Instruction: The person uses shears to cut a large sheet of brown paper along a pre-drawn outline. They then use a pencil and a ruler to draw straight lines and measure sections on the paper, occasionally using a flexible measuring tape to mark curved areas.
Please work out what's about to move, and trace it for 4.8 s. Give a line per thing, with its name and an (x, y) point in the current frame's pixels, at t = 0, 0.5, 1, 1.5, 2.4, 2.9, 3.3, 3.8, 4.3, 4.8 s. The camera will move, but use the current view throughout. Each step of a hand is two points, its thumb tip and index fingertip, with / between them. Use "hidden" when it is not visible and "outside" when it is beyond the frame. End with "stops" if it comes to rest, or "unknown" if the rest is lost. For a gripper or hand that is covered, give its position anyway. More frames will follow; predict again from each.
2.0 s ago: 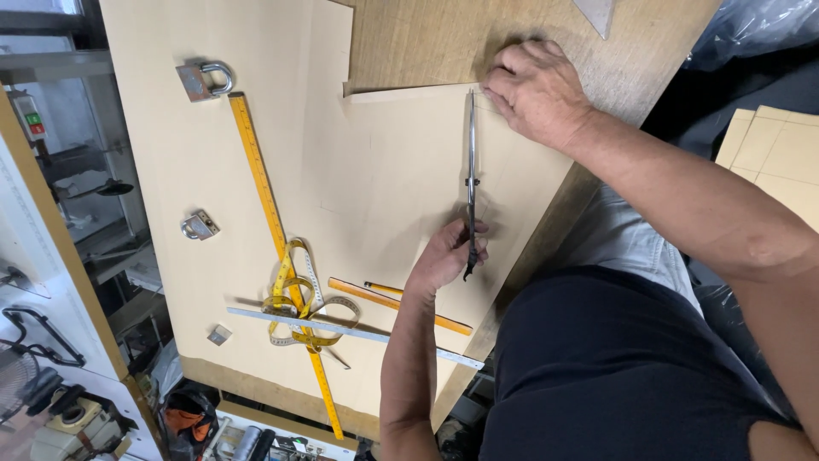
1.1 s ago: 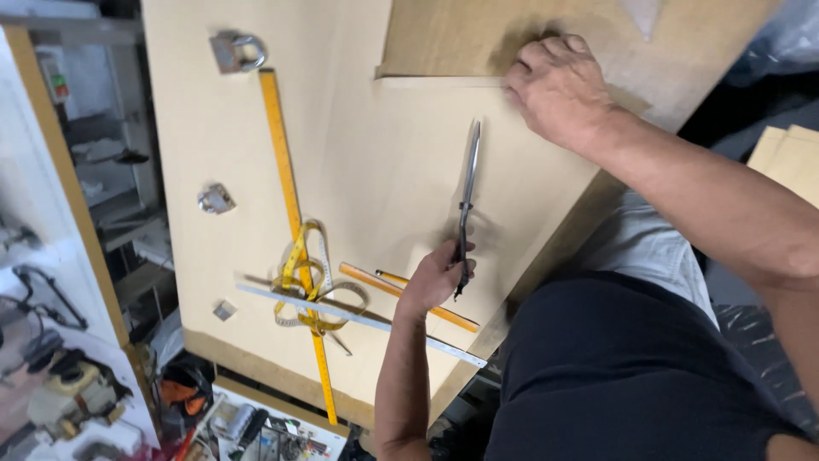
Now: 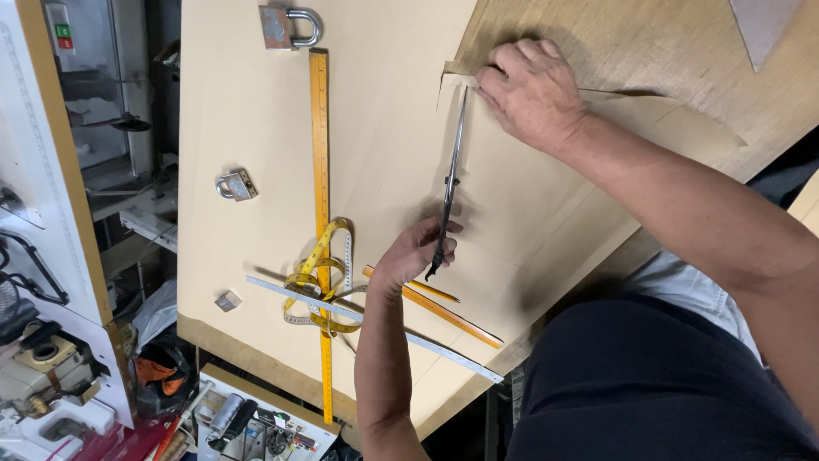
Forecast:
large metal shears with black handles: (450, 181) (450, 178) (451, 178) (378, 135) (358, 87) stops
yellow pencil: (434, 291) (434, 291) (434, 291) (434, 291) (434, 291) (445, 260) (547, 177) (507, 92) (501, 86) (497, 83)
left hand: (452, 243)/(461, 233) (452, 242)/(460, 231) (452, 240)/(460, 231) (404, 187)/(396, 189) (431, 307)/(427, 309) (460, 281)/(454, 284) (477, 223)/(469, 206) (444, 70)/(452, 53) (440, 69)/(451, 53) (441, 64)/(452, 51)
right hand: (479, 84)/(487, 77) (476, 86)/(488, 77) (478, 87)/(490, 77) (490, 171)/(482, 143) (526, 131)/(531, 72) (526, 249)/(525, 227) (529, 185)/(519, 174) (490, 87)/(478, 73) (484, 80)/(475, 70) (477, 73)/(469, 65)

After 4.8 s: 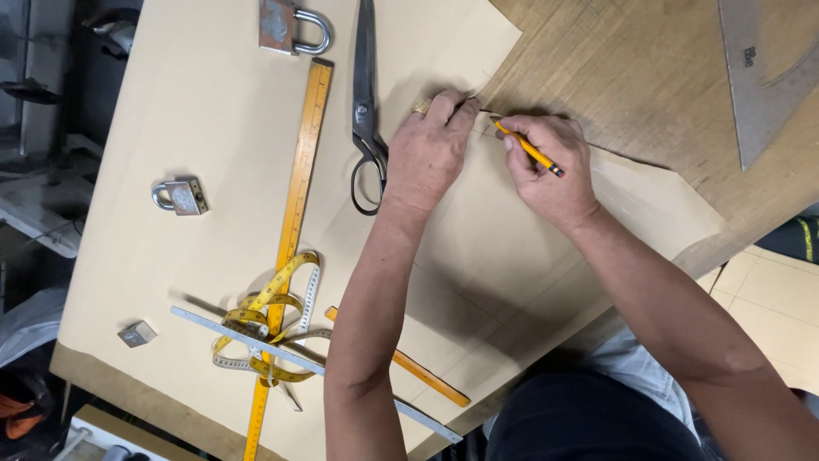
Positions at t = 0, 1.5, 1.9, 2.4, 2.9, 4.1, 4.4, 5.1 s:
yellow pencil: (529, 147) (664, 197) (666, 185) (641, 292) (640, 286) (655, 191) (654, 193) (653, 203)
short orange ruler: (398, 357) (398, 357) (398, 357) (400, 358) (510, 293) (561, 190) stops
left hand: (464, 114)/(476, 103) (593, 155)/(598, 139) (537, 295)/(538, 277) (444, 365)/(437, 348) (532, 343)/(520, 321) (573, 235)/(590, 169) stops
right hand: (509, 133)/(503, 124) (635, 179)/(635, 164) (642, 167)/(637, 155) (619, 281)/(629, 243) (617, 279)/(620, 241) (637, 187)/(633, 167) (636, 187)/(634, 166) (634, 196)/(633, 177)

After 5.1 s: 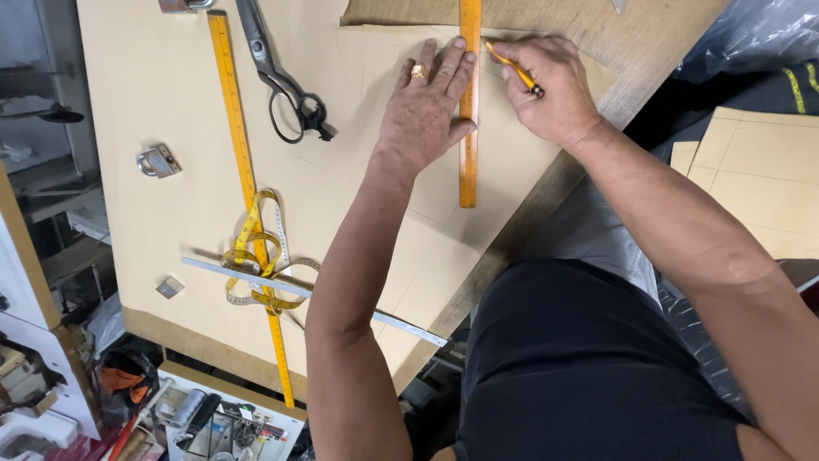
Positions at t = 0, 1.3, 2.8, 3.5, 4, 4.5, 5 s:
yellow pencil: (514, 69) (517, 73) (516, 72) (520, 68) (523, 65) (525, 68) (532, 69)
short orange ruler: (470, 92) (473, 116) (485, 131) (492, 126) (499, 122) (510, 118) (524, 120)
left hand: (476, 126)/(472, 54) (488, 129)/(475, 63) (511, 133)/(485, 74) (524, 135)/(490, 78) (536, 133)/(498, 80) (553, 127)/(506, 82) (568, 121)/(513, 83)
right hand: (507, 69)/(495, 50) (508, 73)/(491, 57) (510, 75)/(492, 64) (514, 74)/(494, 64) (519, 71)/(497, 65) (521, 74)/(500, 70) (525, 76)/(506, 71)

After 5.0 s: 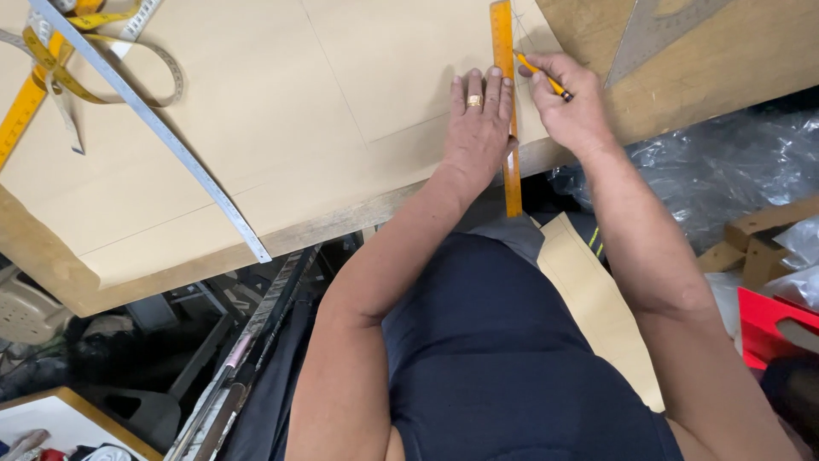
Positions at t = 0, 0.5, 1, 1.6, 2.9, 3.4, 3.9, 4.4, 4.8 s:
yellow pencil: (543, 77) (546, 90) (563, 140) hidden (423, 103) (437, 16) (285, 78) (269, 61) (270, 48)
short orange ruler: (507, 110) (508, 108) (512, 111) (498, 119) (393, 104) (399, 18) (400, 20) outside outside
left hand: (517, 143)/(508, 79) (521, 143)/(509, 83) (527, 141)/(510, 82) (502, 133)/(492, 82) outside outside (302, 80)/(305, 61) (271, 53)/(284, 39) (276, 39)/(285, 25)
right hand: (535, 77)/(524, 61) (539, 91)/(525, 75) (556, 134)/(541, 132) (511, 197)/(504, 193) (407, 112)/(449, 74) (434, 14)/outside (359, 58)/outside outside outside

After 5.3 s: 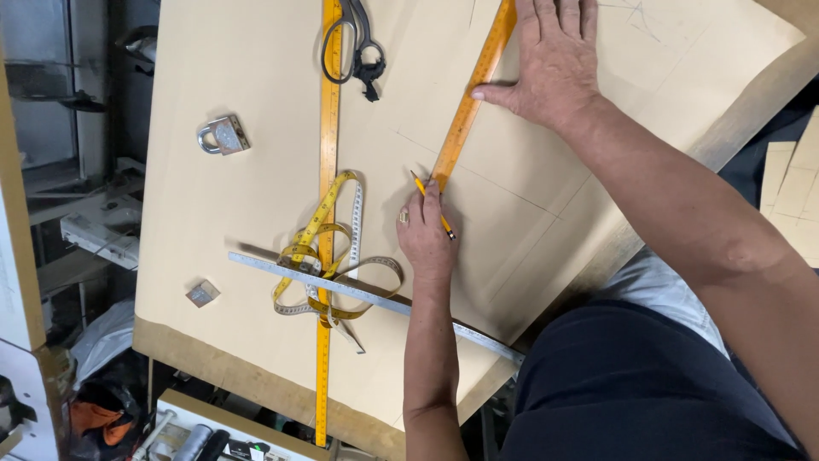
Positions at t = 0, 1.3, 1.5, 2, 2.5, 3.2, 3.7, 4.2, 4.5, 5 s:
yellow pencil: (433, 205) (441, 69) (464, 47) (485, 20) (467, 86) (535, 247) (698, 89) (710, 96) (704, 86) (719, 43)
short orange ruler: (470, 99) (476, 92) (480, 87) (482, 77) (473, 91) (492, 188) (494, 170) (513, 189) (506, 180) (483, 159)
left hand: (433, 198)/(431, 182) (437, 88)/(433, 61) (461, 63)/(460, 37) (488, 29)/(489, 4) (454, 106)/(456, 98) (547, 268)/(533, 250) (499, 238)/(487, 242) (542, 221)/(521, 217) (542, 182)/(476, 181) (518, 152)/(450, 162)
right hand: (472, 96)/outside (473, 101)/outside (472, 99)/outside (469, 100)/outside (464, 98)/(514, 2) (540, 245)/(535, 232) (667, 107)/(658, 70) (680, 111)/(666, 71) (674, 102)/(664, 67) (694, 40)/(667, 49)

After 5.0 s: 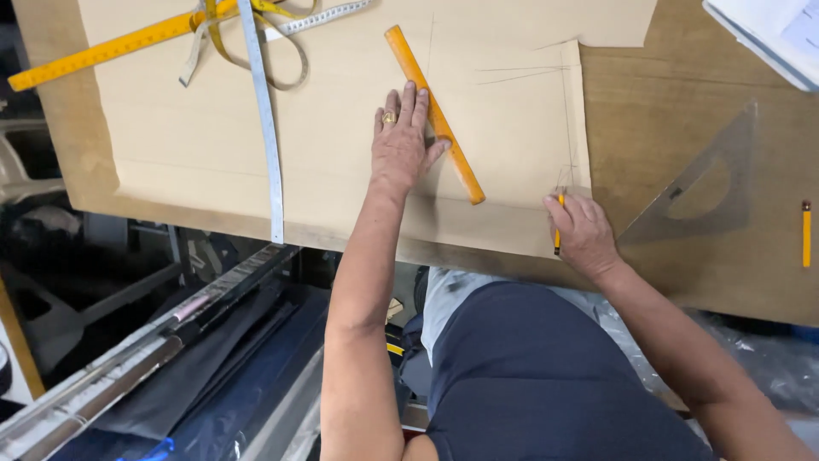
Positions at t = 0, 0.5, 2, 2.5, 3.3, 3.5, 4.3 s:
yellow pencil: (559, 224) (564, 218) (563, 170) (471, 34) stops
short orange ruler: (435, 115) (433, 106) (439, 92) (435, 92) (440, 77) stops
left hand: (451, 141)/(422, 88) (449, 133)/(422, 81) (529, 232)/(524, 203) (446, 111)/(412, 58) (451, 102)/(426, 35) stops
right hand: (557, 211)/(549, 199) (556, 210)/(550, 196) (549, 172)/(542, 144) (467, 37)/(455, 28) (458, 42)/(442, 27) (459, 40)/(439, 27) (461, 40)/(444, 39)

